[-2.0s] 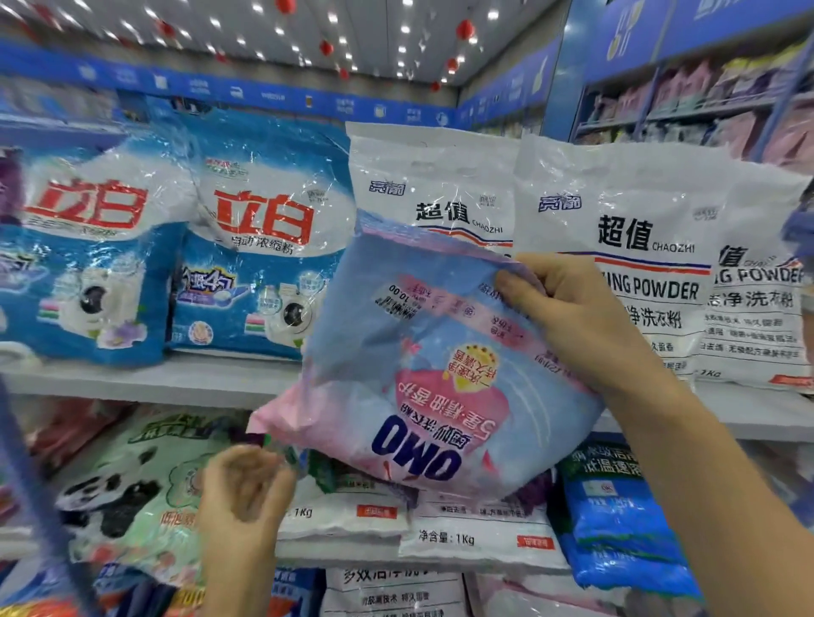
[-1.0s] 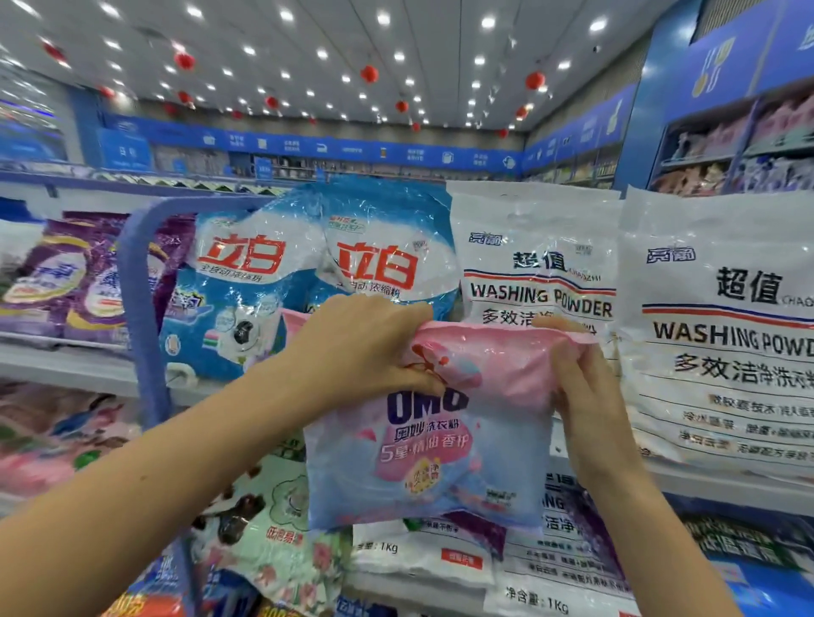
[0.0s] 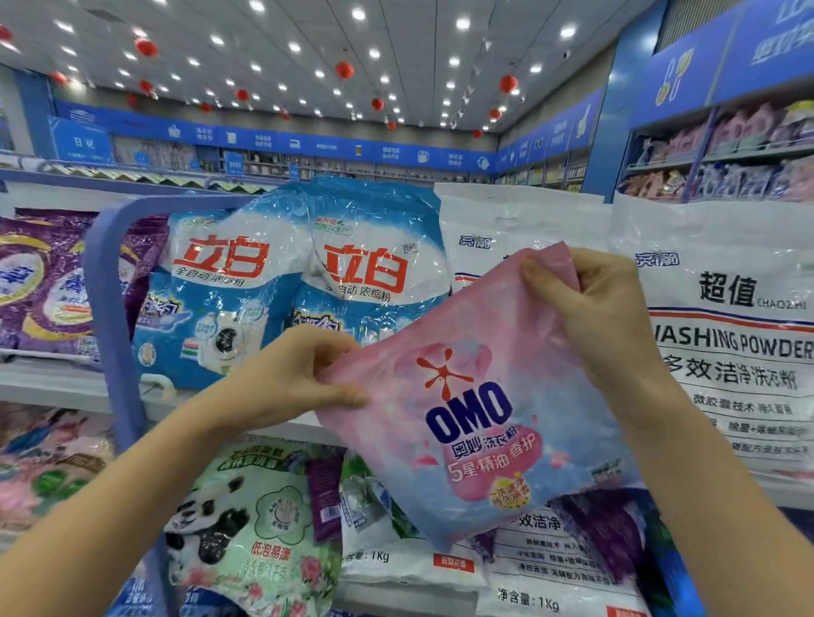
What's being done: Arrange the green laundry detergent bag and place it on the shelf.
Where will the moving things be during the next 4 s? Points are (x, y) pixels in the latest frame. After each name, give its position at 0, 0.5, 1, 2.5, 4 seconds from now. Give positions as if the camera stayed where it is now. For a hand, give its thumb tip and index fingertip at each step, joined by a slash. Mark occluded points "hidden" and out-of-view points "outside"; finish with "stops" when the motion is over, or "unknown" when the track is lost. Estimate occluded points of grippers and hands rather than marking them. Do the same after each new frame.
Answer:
pink and blue OMO detergent bag: (483, 405) (437, 396) (405, 379) outside outside
left hand: (376, 397)/(374, 381) (397, 251)/(395, 273) (261, 320)/(284, 318) outside unknown
right hand: (518, 255)/(516, 290) (584, 321)/(560, 325) (438, 224)/(432, 237) (154, 462)/(118, 460) outside

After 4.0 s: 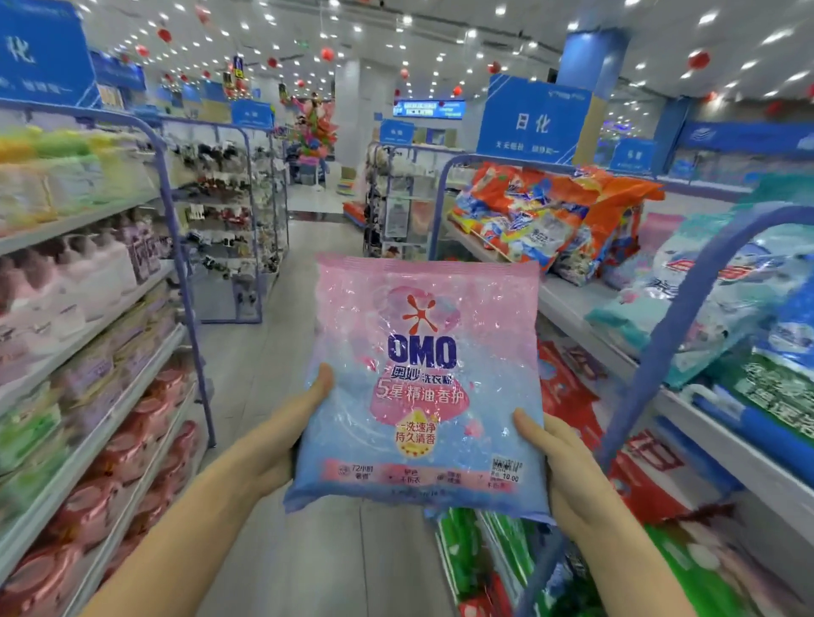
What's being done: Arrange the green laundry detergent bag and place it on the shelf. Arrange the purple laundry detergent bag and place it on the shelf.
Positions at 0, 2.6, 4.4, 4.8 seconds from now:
pink and blue OMO detergent bag: (424, 384) (638, 262) hidden hidden
left hand: (333, 369)/(352, 391) (628, 230)/(626, 226) (578, 527)/(564, 533) unknown
right hand: (512, 422)/(488, 419) (686, 246)/(709, 247) outside unknown

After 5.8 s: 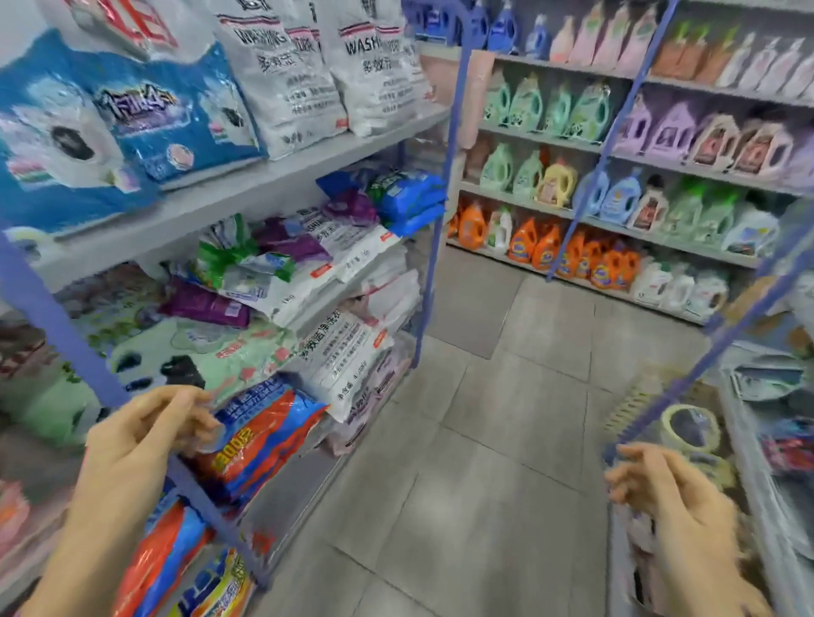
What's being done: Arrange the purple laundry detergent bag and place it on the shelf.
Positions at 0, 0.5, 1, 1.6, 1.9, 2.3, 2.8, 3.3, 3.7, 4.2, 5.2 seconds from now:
green and white Ariel detergent bag: (238, 258) (238, 258) (238, 258) (260, 271) (282, 274) (269, 270) (235, 278) (226, 195) (227, 129) (182, 135) hidden
left hand: (182, 396)/(204, 399) (190, 330)/(211, 328) (199, 313)/(213, 304) (297, 313)/(237, 303) (300, 322)/(261, 333) (246, 251)/(237, 266) (228, 209)/(192, 223) (139, 192)/outside (189, 141)/(175, 167) (150, 150)/(146, 174) unknown
right hand: (647, 448)/(618, 455) (460, 258)/(449, 266) (279, 255)/(283, 251) (251, 231)/(243, 236) (265, 232)/(272, 235) (286, 241)/(286, 244) (231, 223)/(219, 197) (167, 112)/(203, 106) (193, 27)/(200, 28) (218, 25)/outside unknown

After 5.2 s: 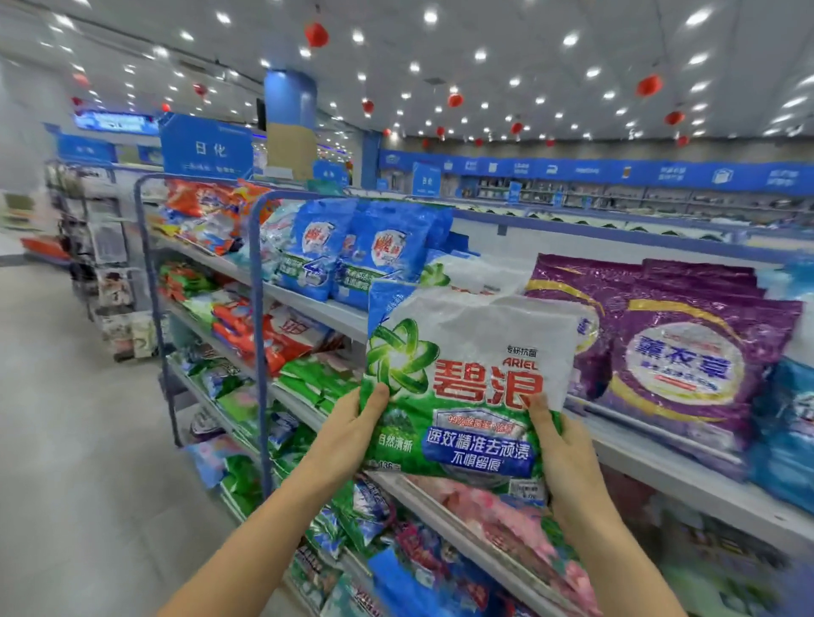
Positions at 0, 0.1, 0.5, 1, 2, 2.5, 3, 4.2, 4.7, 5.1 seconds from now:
green and white Ariel detergent bag: (464, 388) (443, 360) (450, 278) (449, 300) (445, 302) (437, 303) stops
left hand: (385, 380)/(390, 391) (371, 353)/(387, 370) (397, 275)/(406, 286) (407, 290)/(413, 298) (418, 274)/(410, 297) unknown
right hand: (529, 396)/(503, 407) (495, 370)/(475, 379) (485, 281)/(478, 296) (474, 303)/(471, 308) (495, 302)/(499, 309) (624, 447)/(596, 434) unknown

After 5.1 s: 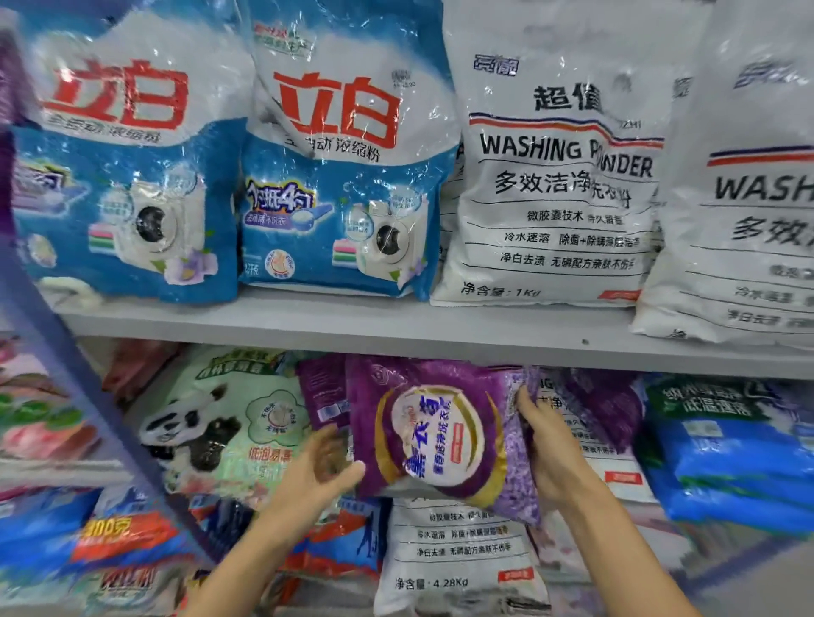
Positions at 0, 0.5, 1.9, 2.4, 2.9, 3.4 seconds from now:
purple Eichimoo detergent bag: (439, 436) (377, 428) (34, 377) outside outside outside
left hand: (375, 459)/(350, 427) (287, 431)/(311, 407) outside outside outside outside
right hand: (508, 390)/(480, 401) (464, 414)/(433, 409) outside outside outside outside

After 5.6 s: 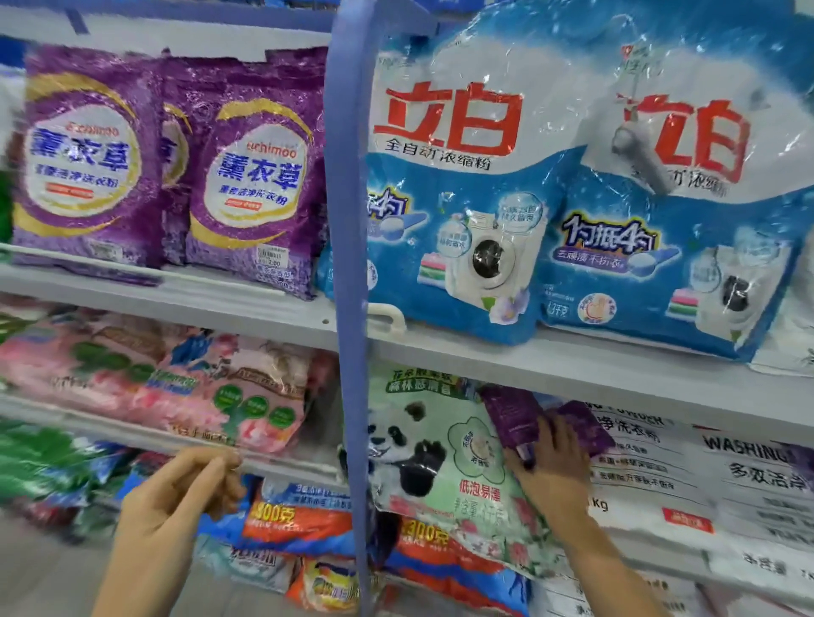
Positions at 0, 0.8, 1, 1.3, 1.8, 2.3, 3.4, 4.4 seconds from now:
purple Eichimoo detergent bag: (541, 424) (480, 515) (482, 533) (432, 539) (339, 470) (296, 258) (101, 186) (186, 165)
left hand: (214, 461)/(236, 461) (436, 547)/(406, 437) (419, 513)/(416, 455) (439, 433)/(416, 428) (423, 270)/(383, 269) (351, 478)/(369, 353) (111, 301)/(135, 236) (199, 184)/(173, 146)
right hand: (504, 440)/(543, 413) (537, 503)/(544, 528) (555, 520)/(544, 535) (549, 521)/(523, 483) (498, 343)/(455, 345) (504, 89)/(447, 114) (221, 280)/(249, 235) (255, 248)/(311, 172)

